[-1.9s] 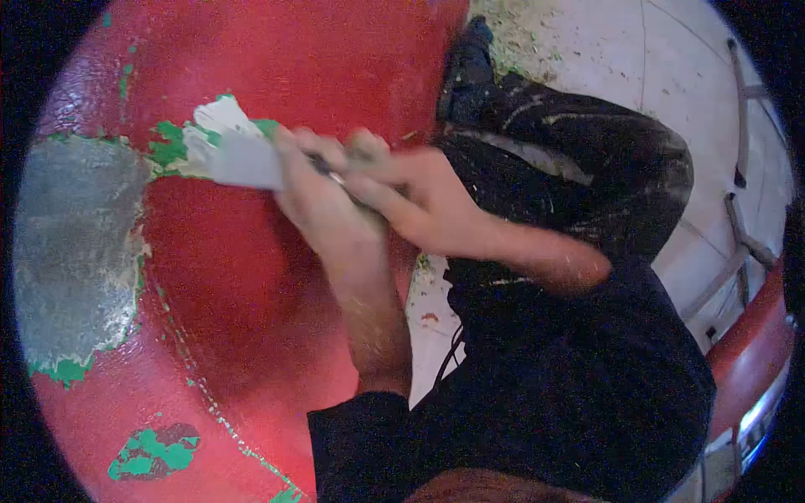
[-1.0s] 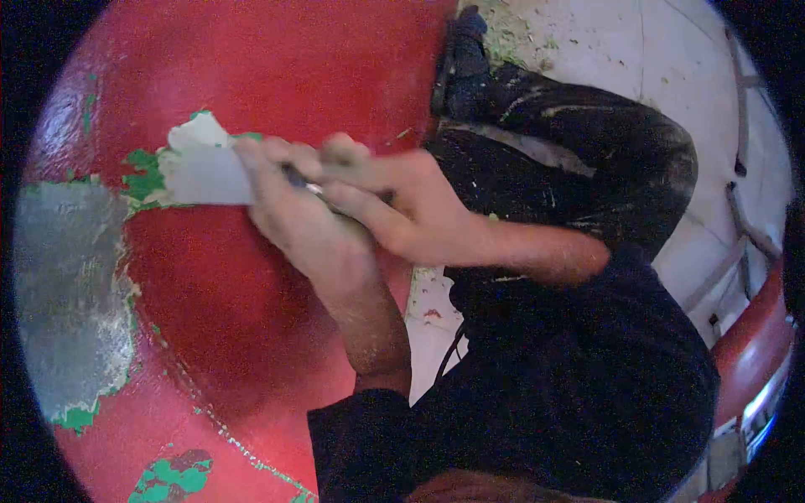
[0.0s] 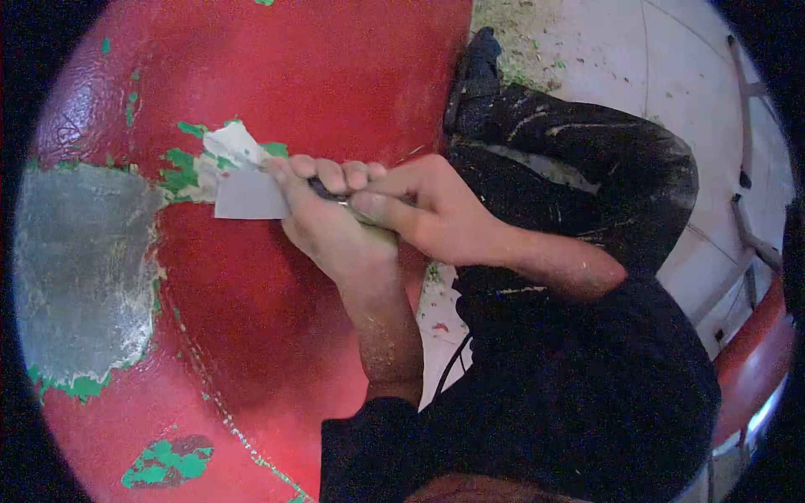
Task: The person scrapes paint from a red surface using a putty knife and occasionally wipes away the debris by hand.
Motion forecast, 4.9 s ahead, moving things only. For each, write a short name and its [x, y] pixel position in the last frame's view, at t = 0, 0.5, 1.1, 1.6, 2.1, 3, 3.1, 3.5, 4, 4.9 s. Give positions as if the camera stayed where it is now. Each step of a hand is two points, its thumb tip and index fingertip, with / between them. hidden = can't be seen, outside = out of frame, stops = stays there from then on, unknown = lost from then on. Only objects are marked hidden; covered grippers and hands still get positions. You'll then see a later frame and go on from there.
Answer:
putty knife with wooden handle: [317, 199] [303, 194] [308, 178] [294, 174] [302, 151] [608, 32] [625, 43] [611, 50] [606, 55] [347, 201]
left hand: [268, 165]/[305, 169] [249, 159]/[287, 160] [265, 142]/[300, 150] [246, 143]/[287, 150] [263, 121]/[297, 130] [358, 209]/[346, 176] [366, 234]/[361, 204] [359, 197]/[353, 172] [444, 233]/[437, 223] [280, 222]/[319, 141]
right hand: [360, 201]/[363, 207] [346, 209]/[356, 211] [356, 196]/[363, 200] [348, 187]/[357, 200] [349, 167]/[349, 177] [622, 40]/[610, 35] [633, 51]/[622, 47] [620, 63]/[609, 52] [614, 69]/[607, 59] [389, 208]/[372, 189]

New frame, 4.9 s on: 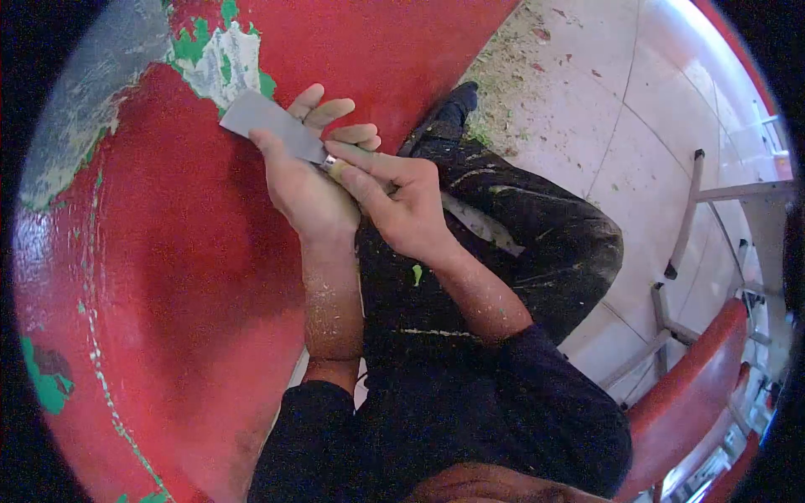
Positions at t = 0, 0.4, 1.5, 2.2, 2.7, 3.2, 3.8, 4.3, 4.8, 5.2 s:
putty knife with wooden handle: [312, 151] [294, 144] [301, 143] [289, 129] [266, 98] [267, 100] [251, 88] [270, 94] [287, 114] [288, 89]
left hand: [246, 138]/[314, 90] [272, 105]/[298, 104] [274, 104]/[297, 104] [268, 94]/[291, 108] [236, 52]/[261, 64] [237, 45]/[264, 68] [221, 37]/[249, 56] [250, 38]/[278, 57] [263, 47]/[292, 62] [281, 34]/[306, 40]
right hand: [347, 173]/[336, 154] [330, 167]/[323, 164] [340, 169]/[338, 175] [332, 167]/[325, 163] [313, 137]/[300, 135] [310, 126]/[303, 129] [294, 119]/[287, 122] [307, 122]/[301, 122] [326, 134]/[321, 137] [327, 127]/[322, 131]

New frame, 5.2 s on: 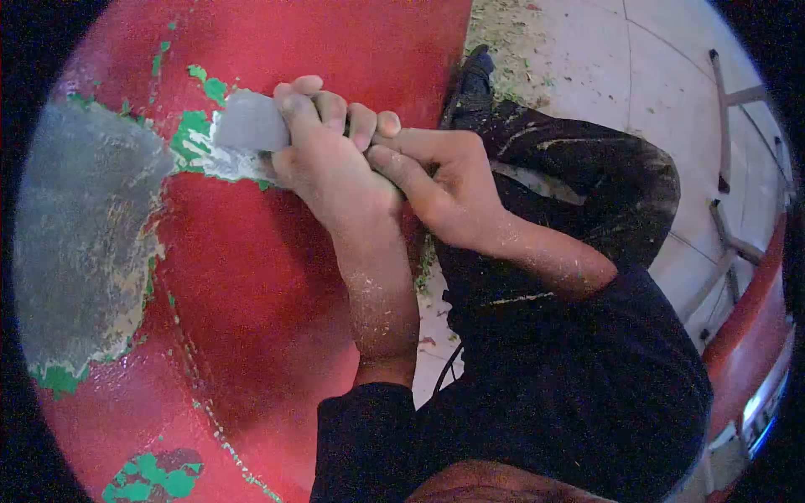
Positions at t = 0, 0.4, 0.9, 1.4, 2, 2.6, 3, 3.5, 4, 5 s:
putty knife with wooden handle: [324, 141] [325, 147] [346, 151] [311, 113] [585, 51] [383, 213] [363, 166] [370, 184] [374, 186] [355, 157]
left hand: [287, 89]/[317, 85] [278, 88]/[309, 84] [292, 89]/[324, 89] [274, 65]/[313, 81] [326, 161]/[295, 113] [318, 176]/[341, 155] [319, 118]/[343, 119] [317, 146]/[352, 153] [341, 150]/[376, 164] [309, 112]/[346, 127]
right hand: [381, 166]/[376, 168] [375, 167]/[368, 171] [393, 171]/[386, 175] [371, 146]/[361, 148] [612, 61]/[579, 40] [417, 225]/[399, 207] [400, 187]/[384, 173] [407, 195]/[387, 187] [402, 196]/[390, 204] [391, 170]/[386, 176]

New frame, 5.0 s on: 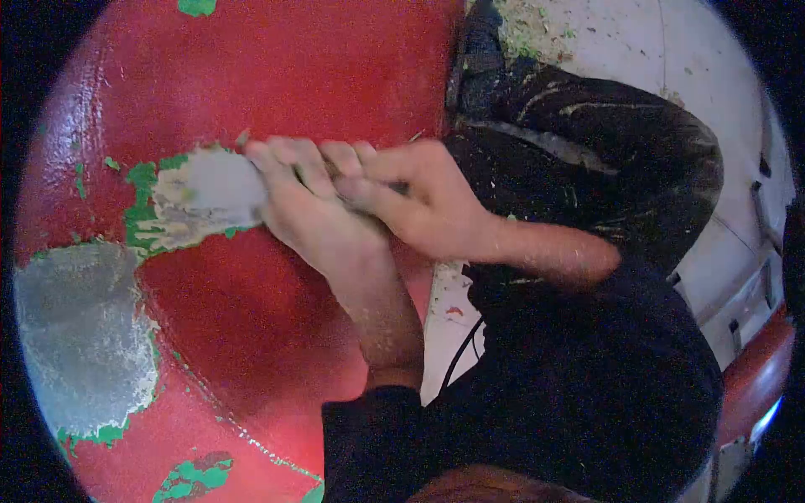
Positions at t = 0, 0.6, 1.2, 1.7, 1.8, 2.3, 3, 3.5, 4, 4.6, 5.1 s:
putty knife with wooden handle: [309, 189] [302, 169] [296, 183] [344, 213] [329, 200] [363, 226] [380, 217] [379, 224] [569, 46] [646, 33] [638, 31]
left hand: [247, 152]/[289, 159] [244, 127]/[284, 145] [241, 141]/[278, 145] [303, 173]/[333, 187] [284, 155]/[319, 170] [326, 178]/[353, 193] [347, 186]/[377, 197] [346, 191]/[375, 203] [299, 200]/[280, 184] [228, 178]/[231, 148] [252, 179]/[252, 143]
right hand: [353, 195]/[354, 197] [347, 169]/[365, 184] [348, 181]/[354, 192] [387, 222]/[399, 237] [379, 207]/[382, 218] [400, 225]/[403, 232] [416, 220]/[424, 229] [417, 228]/[420, 234] [588, 82]/[583, 49] [657, 42]/[641, 41] [647, 45]/[635, 42]

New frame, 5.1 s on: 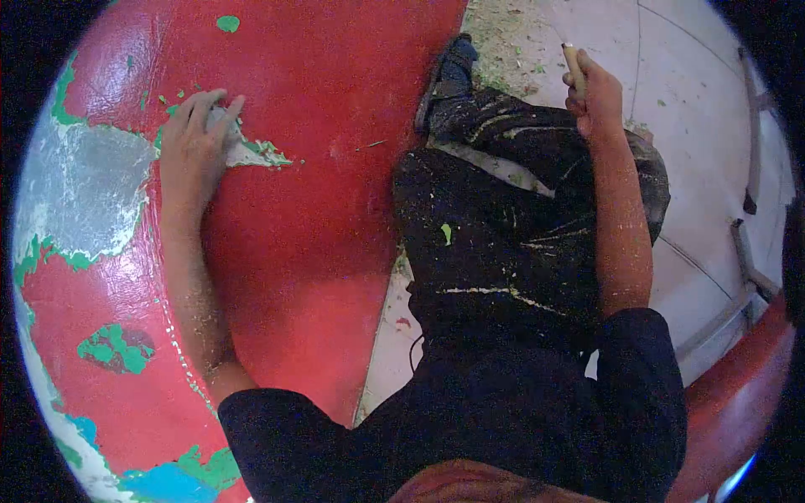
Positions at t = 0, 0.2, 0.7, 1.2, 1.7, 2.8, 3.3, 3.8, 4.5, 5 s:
putty knife with wooden handle: [566, 45] [560, 50] [558, 50] [550, 50] [527, 48] [269, 138] [276, 158] [246, 142] [264, 150] [251, 138]
left hand: [231, 127]/[235, 106] [229, 120]/[231, 109] [209, 96]/[205, 81] [228, 98]/[221, 89] [222, 128]/[216, 134] [257, 121]/[273, 120] [260, 141]/[278, 140] [234, 121]/[251, 129] [243, 123]/[262, 131] [229, 112]/[249, 117]
right hand: [572, 57]/[566, 58] [573, 55]/[564, 61] [567, 59]/[559, 63] [558, 60]/[554, 66] [520, 68]/[523, 69] [288, 151]/[285, 150] [288, 156]/[286, 147] [268, 150]/[266, 149] [284, 147]/[303, 160] [270, 145]/[278, 151]

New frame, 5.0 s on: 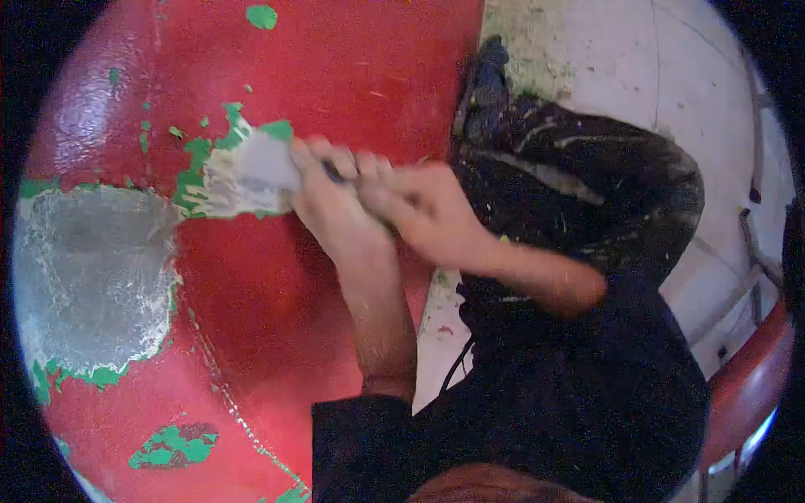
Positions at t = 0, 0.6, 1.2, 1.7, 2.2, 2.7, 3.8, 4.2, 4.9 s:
putty knife with wooden handle: [327, 181] [314, 196] [321, 179] [308, 144] [597, 44] [594, 54] [583, 68] [586, 73] [308, 186]
left hand: [282, 144]/[317, 152] [272, 165]/[308, 172] [277, 141]/[312, 146] [265, 111]/[303, 104] [308, 121]/[248, 91] [283, 194]/[223, 155] [307, 165]/[252, 123] [443, 236]/[423, 217] [269, 173]/[303, 154]
right hand: [364, 193]/[364, 196] [353, 209]/[361, 213] [356, 186]/[361, 193] [344, 158]/[336, 166] [604, 53]/[597, 56] [601, 57]/[592, 52] [582, 71]/[578, 69] [591, 76]/[583, 74] [347, 204]/[336, 176]

